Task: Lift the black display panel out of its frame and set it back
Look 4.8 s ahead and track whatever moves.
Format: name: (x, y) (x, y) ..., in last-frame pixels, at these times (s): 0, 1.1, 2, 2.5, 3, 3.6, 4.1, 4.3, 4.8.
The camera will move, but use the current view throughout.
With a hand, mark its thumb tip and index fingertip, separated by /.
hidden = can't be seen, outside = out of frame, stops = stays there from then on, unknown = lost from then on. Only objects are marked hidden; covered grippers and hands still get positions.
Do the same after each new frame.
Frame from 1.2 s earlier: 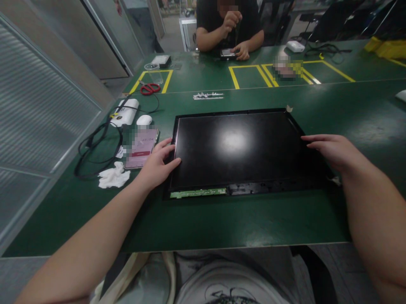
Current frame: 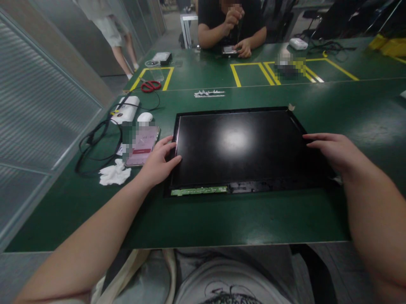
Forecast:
left hand: (180, 157)/(180, 146) (180, 158)/(180, 146) (187, 185)/(197, 169) (188, 182)/(199, 173) stops

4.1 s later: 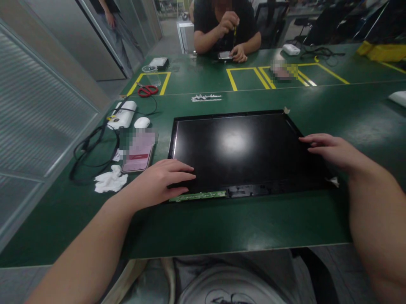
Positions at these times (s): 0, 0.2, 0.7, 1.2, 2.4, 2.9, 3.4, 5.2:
black display panel: (238, 149) (238, 149) (238, 149) (238, 149) (238, 149) (238, 149) (240, 147) (237, 139)
left hand: (187, 187)/(196, 180) (187, 187)/(197, 179) (187, 187)/(197, 180) (187, 187)/(197, 181) (183, 173)/(190, 165) (175, 166)/(177, 148) unknown
right hand: (307, 150)/(299, 142) (307, 150)/(299, 141) (308, 150)/(299, 141) (308, 150)/(299, 141) (308, 148)/(299, 141) (302, 147)/(298, 141) (302, 147)/(299, 142) (296, 149)/(293, 145)

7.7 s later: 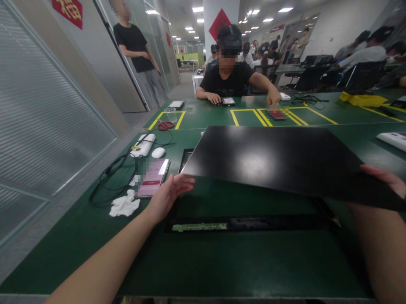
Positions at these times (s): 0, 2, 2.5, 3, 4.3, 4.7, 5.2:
black display panel: (277, 155) (337, 154) (338, 154) (336, 148) (243, 168) (230, 172) (227, 174)
left hand: (175, 172)/(193, 177) (192, 185)/(199, 188) (191, 187)/(199, 188) (192, 185)/(198, 186) (170, 175)/(176, 161) (165, 173)/(167, 163) (167, 173)/(163, 166)
right hand: (355, 165)/(343, 162) (351, 175)/(353, 170) (347, 174)/(354, 171) (368, 170)/(379, 166) (320, 172)/(306, 160) (303, 176)/(298, 167) (302, 175)/(301, 165)

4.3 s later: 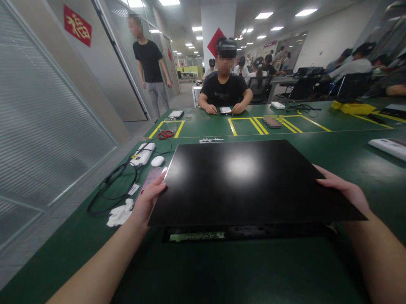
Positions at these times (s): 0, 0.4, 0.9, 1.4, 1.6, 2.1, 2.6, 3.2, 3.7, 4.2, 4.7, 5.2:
black display panel: (240, 176) (228, 180) (225, 181) (229, 182) (229, 183) (231, 184) (234, 186) stops
left hand: (168, 183)/(174, 170) (164, 181)/(166, 171) (166, 182)/(162, 174) (172, 185)/(167, 177) (172, 184)/(167, 176) (174, 186)/(170, 178) (180, 188)/(175, 179) (183, 189)/(180, 180) (187, 189)/(183, 179) (187, 192)/(182, 180) stops
right hand: (314, 179)/(301, 167) (299, 183)/(294, 173) (298, 181)/(297, 172) (299, 182)/(299, 171) (299, 182)/(299, 171) (302, 181)/(299, 171) (301, 183)/(297, 178) (302, 183)/(299, 180) (299, 183)/(294, 180) (301, 183)/(298, 182) (297, 186)/(295, 185) (300, 187)/(296, 184)

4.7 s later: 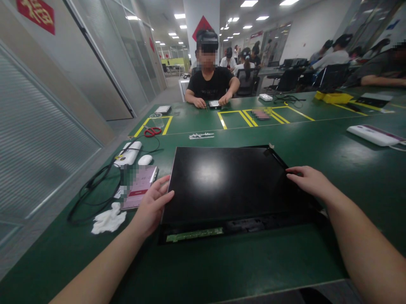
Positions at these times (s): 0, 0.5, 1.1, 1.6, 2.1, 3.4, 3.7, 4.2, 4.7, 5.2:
left hand: (177, 191)/(172, 177) (177, 192)/(173, 177) (178, 193)/(173, 178) (178, 192)/(174, 178) (179, 194)/(173, 180) (180, 197)/(175, 183) (181, 199)/(177, 186) (179, 200)/(178, 188) stops
right hand: (286, 174)/(284, 174) (289, 175)/(285, 173) (290, 175)/(284, 174) (291, 176)/(285, 175) (295, 176)/(286, 175) (292, 176)/(286, 174) stops

